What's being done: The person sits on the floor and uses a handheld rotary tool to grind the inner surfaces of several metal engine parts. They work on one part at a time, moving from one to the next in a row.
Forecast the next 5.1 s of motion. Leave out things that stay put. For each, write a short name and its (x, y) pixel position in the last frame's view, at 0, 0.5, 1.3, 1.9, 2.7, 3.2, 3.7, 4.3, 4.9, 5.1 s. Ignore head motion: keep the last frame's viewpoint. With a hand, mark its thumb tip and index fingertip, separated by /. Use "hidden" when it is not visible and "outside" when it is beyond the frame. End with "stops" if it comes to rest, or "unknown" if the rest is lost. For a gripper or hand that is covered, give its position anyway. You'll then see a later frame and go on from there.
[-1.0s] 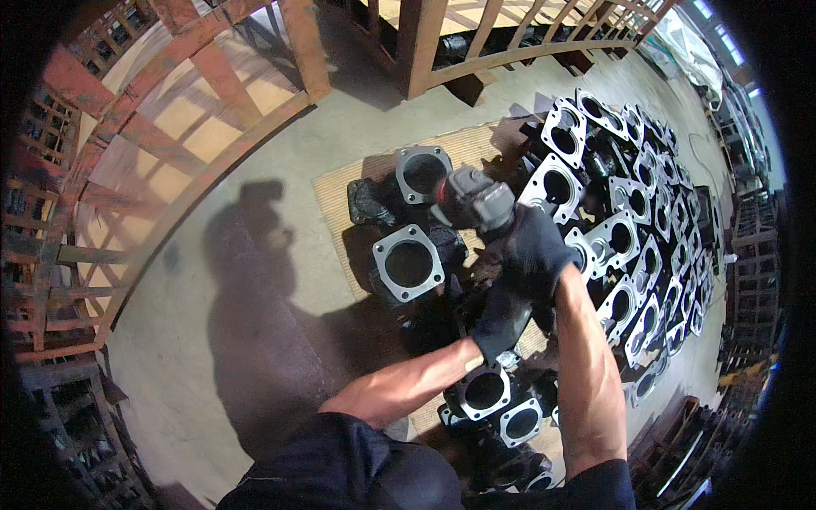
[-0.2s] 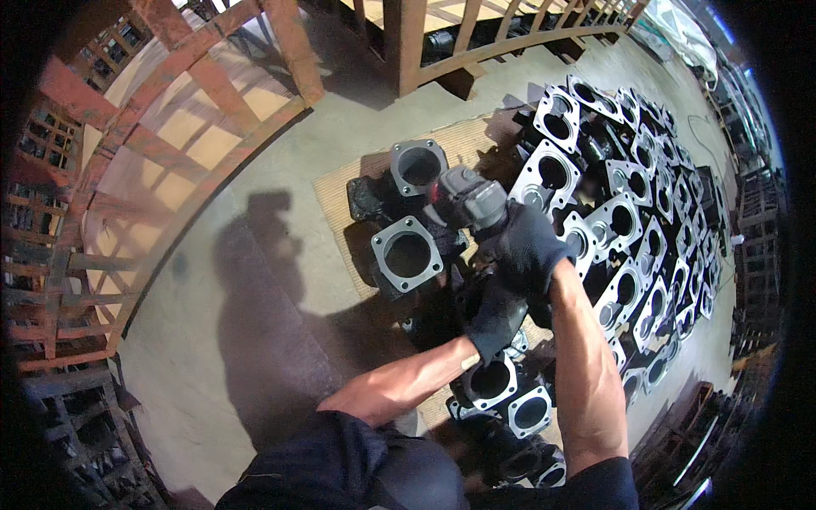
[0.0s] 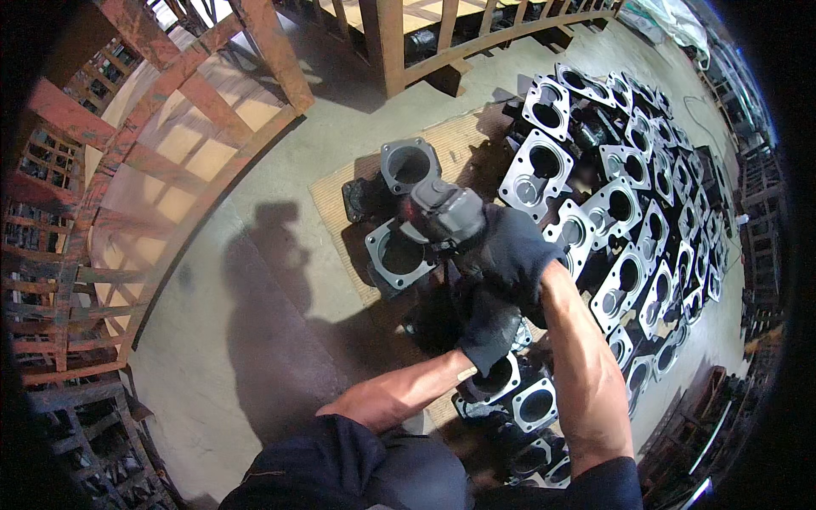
angle grinder: (462, 236) (627, 282) hidden (621, 493) (602, 492) (599, 493) (593, 504) (605, 502) (595, 501) (599, 505)
grinder power cord: hidden hidden (721, 440) (574, 436) (558, 404) (570, 425) (603, 421) (621, 443) (641, 416) (641, 416)
left hand: (524, 301)/(524, 282) (614, 350)/(621, 325) (669, 502)/(675, 486) (654, 375)/(656, 353) (671, 312)/(683, 304) (685, 350)/(687, 339) (702, 366)/(701, 349) (652, 462)/(660, 458) (732, 291)/(741, 283) (694, 245)/(705, 235)
right hand: (470, 259)/(477, 229) (592, 324)/(601, 282) unknown

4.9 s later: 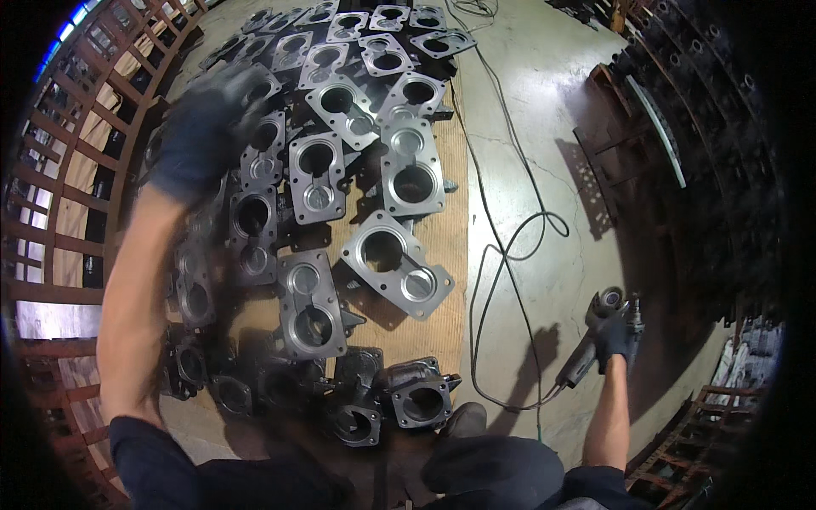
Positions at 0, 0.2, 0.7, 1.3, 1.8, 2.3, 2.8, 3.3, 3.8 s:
angle grinder: (592, 342) (602, 340) (602, 340) (602, 340) (602, 340) (579, 342) (614, 282) (618, 277) (600, 283)
straight die grinder: (635, 325) (635, 325) (635, 325) (635, 325) (635, 325) (635, 325) (635, 325) (628, 338) (611, 370)
left hand: (257, 101)/(262, 72) (147, 212)/(150, 186) (134, 490)/(130, 471) unknown
right hand: (589, 317)/(592, 316) (522, 322)/(529, 313) (591, 499)/(585, 499) outside (620, 409)/(619, 404) (567, 347)/(571, 355) (633, 310)/(638, 316) (614, 349)/(618, 349) (599, 381)/(600, 382)

